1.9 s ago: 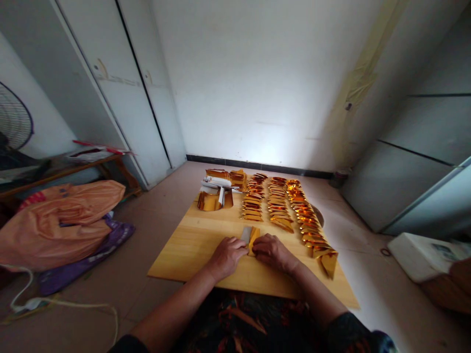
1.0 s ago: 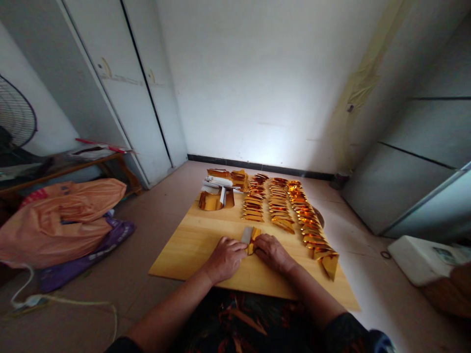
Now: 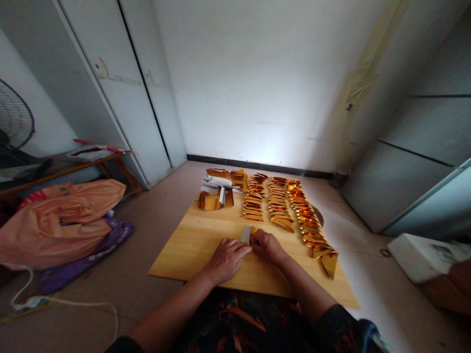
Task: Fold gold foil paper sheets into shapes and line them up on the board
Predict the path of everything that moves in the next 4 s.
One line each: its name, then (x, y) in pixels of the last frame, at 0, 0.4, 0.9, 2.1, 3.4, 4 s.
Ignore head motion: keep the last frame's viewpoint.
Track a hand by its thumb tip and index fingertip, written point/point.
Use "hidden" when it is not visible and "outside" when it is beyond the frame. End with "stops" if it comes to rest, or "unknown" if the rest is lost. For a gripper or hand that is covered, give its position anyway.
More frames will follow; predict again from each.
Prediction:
left hand: (239, 257)/(252, 251) (240, 257)/(252, 255) (240, 255)/(248, 255) (240, 254)/(241, 251) (240, 258)/(244, 254) (239, 257)/(247, 250)

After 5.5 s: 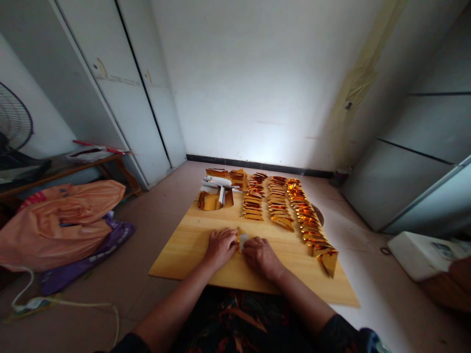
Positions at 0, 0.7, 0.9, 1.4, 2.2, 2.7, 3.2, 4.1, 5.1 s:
right hand: (244, 255)/(243, 260) (244, 249)/(242, 249) (242, 247)/(239, 251) (242, 246)/(240, 249) (242, 243)/(242, 245) (248, 242)/(243, 242) (247, 246)/(242, 250) (249, 241)/(248, 243) (249, 242)/(247, 241)

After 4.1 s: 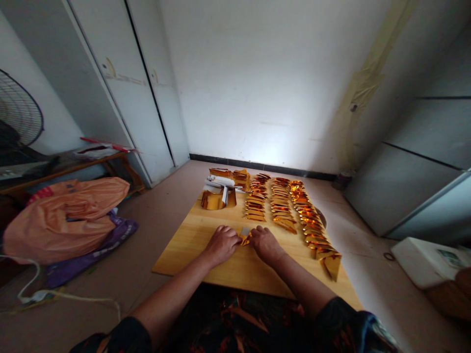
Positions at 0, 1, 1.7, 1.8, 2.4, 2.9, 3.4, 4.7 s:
left hand: (238, 244)/(243, 243) (244, 247)/(247, 241) (239, 242)/(242, 240) (238, 242)/(241, 240) (239, 240)/(242, 240) (239, 237)/(244, 239) (236, 235)/(244, 229) (237, 233)/(242, 225)

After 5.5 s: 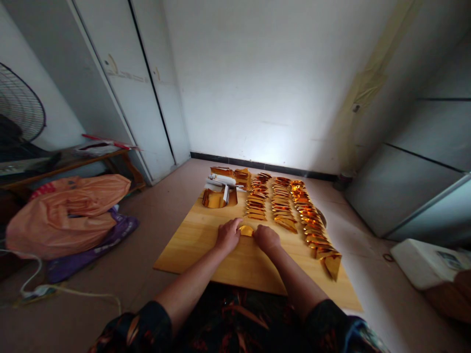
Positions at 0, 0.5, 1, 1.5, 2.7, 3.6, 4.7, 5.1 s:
left hand: (237, 230)/(243, 221) (237, 230)/(244, 230) (241, 232)/(244, 232) (241, 232)/(243, 231) (232, 232)/(243, 233) (237, 235)/(243, 231) (245, 233)/(244, 232) (245, 230)/(246, 223)

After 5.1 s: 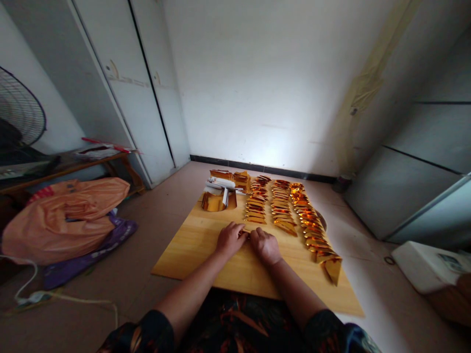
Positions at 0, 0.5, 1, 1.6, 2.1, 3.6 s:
folded gold foil paper: (247, 232) (248, 232) (248, 231) (248, 231) (248, 231) (266, 205)
left hand: (245, 234)/(245, 226) (244, 235)/(247, 219) (244, 234)/(245, 219) (243, 232)/(247, 221) (244, 235)/(248, 221) (256, 225)/(251, 211)
right hand: (252, 236)/(252, 239) (256, 233)/(256, 236) (254, 232)/(255, 236) (255, 233)/(256, 237) (254, 231)/(255, 235) (274, 205)/(274, 210)

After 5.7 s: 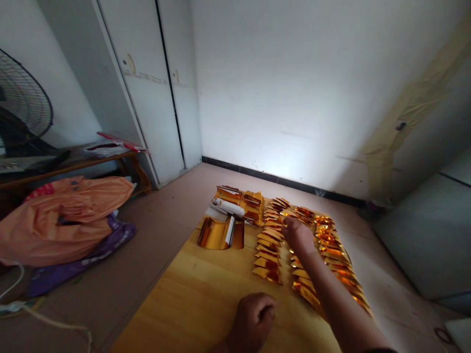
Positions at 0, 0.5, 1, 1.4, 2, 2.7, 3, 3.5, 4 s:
white-backed gold foil sheet: hidden (219, 229) (225, 230) (226, 229) (225, 231) (229, 240) (232, 244) (262, 277) (262, 321)
left hand: (269, 311)/(278, 312) (229, 239)/(227, 235) (228, 236)/(226, 245) (231, 234)/(225, 246) (228, 241)/(228, 248) unknown
right hand: (286, 227)/(285, 228) (256, 305)/(255, 314) (255, 304)/(255, 312) (255, 303)/(255, 309) (254, 303)/(255, 309) (254, 303)/(255, 309) (257, 304)/(252, 299) (275, 295)/(277, 270) (273, 328)/(273, 290)

